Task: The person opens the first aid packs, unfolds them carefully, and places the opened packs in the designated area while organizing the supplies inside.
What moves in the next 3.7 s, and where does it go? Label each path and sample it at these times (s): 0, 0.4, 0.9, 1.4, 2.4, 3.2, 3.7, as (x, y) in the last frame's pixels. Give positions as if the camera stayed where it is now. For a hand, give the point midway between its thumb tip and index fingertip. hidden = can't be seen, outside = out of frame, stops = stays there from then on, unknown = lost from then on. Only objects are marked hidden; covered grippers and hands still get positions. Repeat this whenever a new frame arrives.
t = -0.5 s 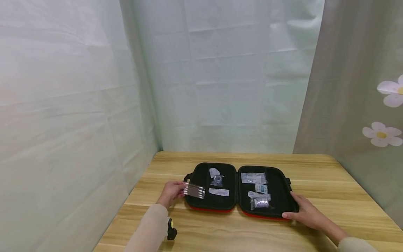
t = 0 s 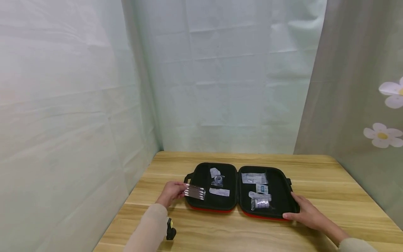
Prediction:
clear packet of cotton swabs: (195, 193) (198, 193) (198, 193) (199, 193) (202, 194) (213, 197) (217, 199)
left hand: (179, 188) (181, 190) (180, 189) (181, 189) (185, 190) (195, 193) (195, 189)

